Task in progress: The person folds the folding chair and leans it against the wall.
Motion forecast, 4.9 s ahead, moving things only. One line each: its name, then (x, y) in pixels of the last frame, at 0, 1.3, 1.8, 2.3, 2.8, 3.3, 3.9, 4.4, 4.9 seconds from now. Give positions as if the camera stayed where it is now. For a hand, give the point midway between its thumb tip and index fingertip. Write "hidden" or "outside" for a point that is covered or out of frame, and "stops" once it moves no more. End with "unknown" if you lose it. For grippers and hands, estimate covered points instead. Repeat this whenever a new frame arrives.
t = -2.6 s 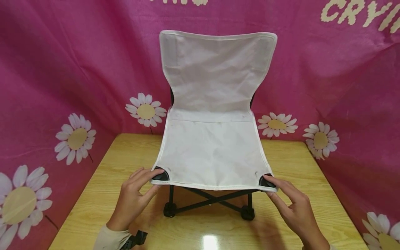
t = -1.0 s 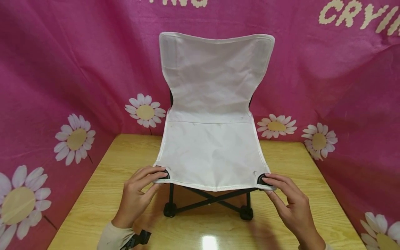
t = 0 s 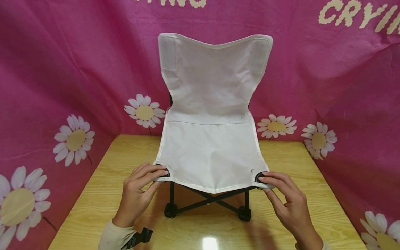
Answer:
left hand: (169, 173) (172, 173) (172, 172) (173, 171) (174, 171) (173, 170) (175, 169) (176, 168) (178, 168)
right hand: (262, 181) (259, 182) (259, 182) (257, 181) (257, 181) (255, 179) (254, 177) stops

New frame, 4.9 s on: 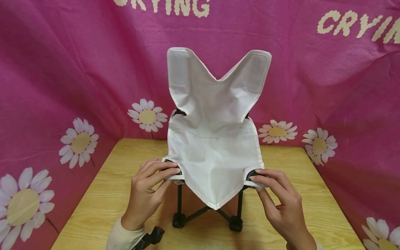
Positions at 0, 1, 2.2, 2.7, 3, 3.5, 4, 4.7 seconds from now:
left hand: (181, 171) (182, 169) (186, 169) (187, 167) (187, 167) (187, 166) (187, 165) (190, 165)
right hand: (253, 179) (250, 177) (249, 175) (248, 174) (246, 174) (244, 174) stops

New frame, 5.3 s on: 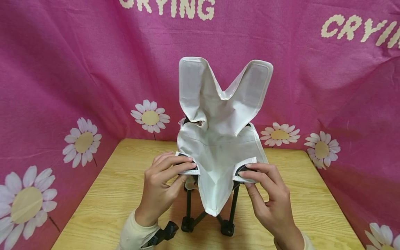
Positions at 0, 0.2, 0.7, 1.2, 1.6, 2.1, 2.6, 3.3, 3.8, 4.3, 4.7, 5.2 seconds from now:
white folding chair with black frame: (219, 146) (219, 146) (220, 146) (220, 147) (220, 147) (220, 147) (221, 148) (222, 149) (222, 151) stops
left hand: (195, 165) (195, 165) (197, 165) (199, 165) (200, 165) (201, 165) (203, 165) (205, 166) (207, 167) stops

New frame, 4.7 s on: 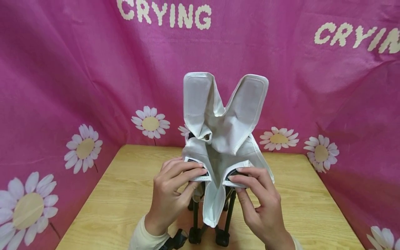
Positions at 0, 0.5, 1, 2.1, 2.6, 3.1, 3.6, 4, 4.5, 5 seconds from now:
left hand: (207, 171) (208, 171) (210, 170) (212, 171) (214, 171) (214, 171) (212, 172) (206, 174) (197, 176) (191, 179)
right hand: (235, 180) (234, 179) (234, 179) (233, 179) (234, 178) (234, 179) (234, 179) (235, 181) (241, 188) (244, 192)

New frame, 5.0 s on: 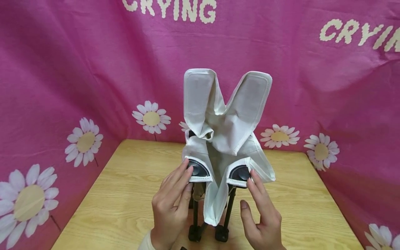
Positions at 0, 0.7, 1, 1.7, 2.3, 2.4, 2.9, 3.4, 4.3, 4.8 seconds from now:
left hand: (194, 174) (188, 187) (189, 192) (194, 211) (196, 218) (196, 219) (197, 224) (198, 227) stops
right hand: (247, 188) (248, 206) (242, 209) (235, 214) (233, 218) (233, 218) (229, 222) (226, 226) stops

